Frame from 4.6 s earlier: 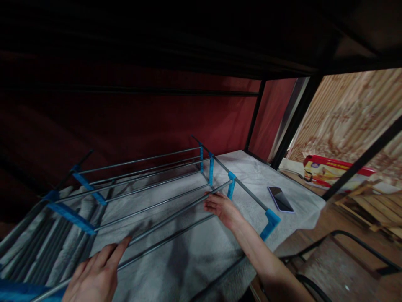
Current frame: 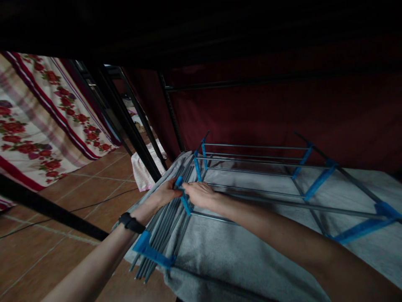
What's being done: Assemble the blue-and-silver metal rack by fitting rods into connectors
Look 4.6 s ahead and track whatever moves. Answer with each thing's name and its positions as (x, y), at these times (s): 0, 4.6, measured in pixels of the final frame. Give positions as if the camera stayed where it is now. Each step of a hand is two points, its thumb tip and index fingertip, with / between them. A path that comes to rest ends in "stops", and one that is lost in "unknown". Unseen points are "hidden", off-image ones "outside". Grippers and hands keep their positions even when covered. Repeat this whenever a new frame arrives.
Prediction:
silver metal rod: (267, 201) (247, 188)
left hand: (183, 194)/(185, 186) (271, 263)/(277, 261)

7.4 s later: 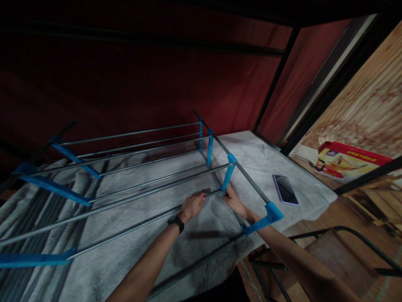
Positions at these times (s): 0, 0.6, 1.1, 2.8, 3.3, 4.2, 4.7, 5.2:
left hand: (204, 199)/(207, 198) (204, 199)/(207, 198) (204, 199)/(208, 197) (177, 215)/(182, 208) (148, 239)/(156, 227) (73, 274)/(76, 260) (73, 272)/(77, 264) (74, 270)/(82, 259)
right hand: (225, 199)/(219, 189) (224, 199)/(220, 189) (224, 200)/(220, 189) (202, 251)/(195, 242) (162, 223)/(150, 219) (121, 243)/(123, 241) (121, 243)/(126, 242) (124, 245)/(129, 243)

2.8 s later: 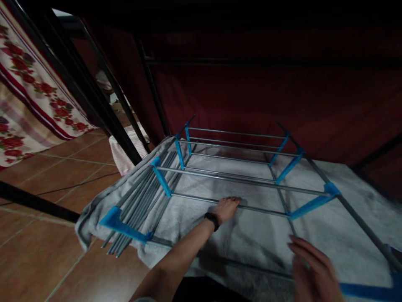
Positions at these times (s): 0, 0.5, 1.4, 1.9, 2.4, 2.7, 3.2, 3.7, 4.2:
left hand: (236, 208)/(240, 205) (217, 212)/(222, 207) (170, 203)/(172, 196) (171, 202)/(173, 199) (173, 201)/(176, 198) (172, 202)/(176, 198) (173, 201)/(176, 198) (173, 198)/(172, 199) (175, 198)/(175, 197)
right hand: (278, 252)/(271, 239) (228, 207)/(220, 198) (195, 203)/(195, 202) (195, 202)/(196, 204) stops

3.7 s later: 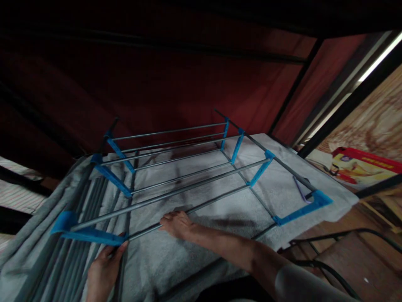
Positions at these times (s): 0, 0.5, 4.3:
blue-and-silver metal rack: (188, 191) (191, 192) (195, 197)
left hand: (124, 243)/(123, 245) (126, 244)/(126, 241) outside
right hand: (158, 230)/(162, 226) (161, 230)/(164, 228) (231, 218)/(228, 206)

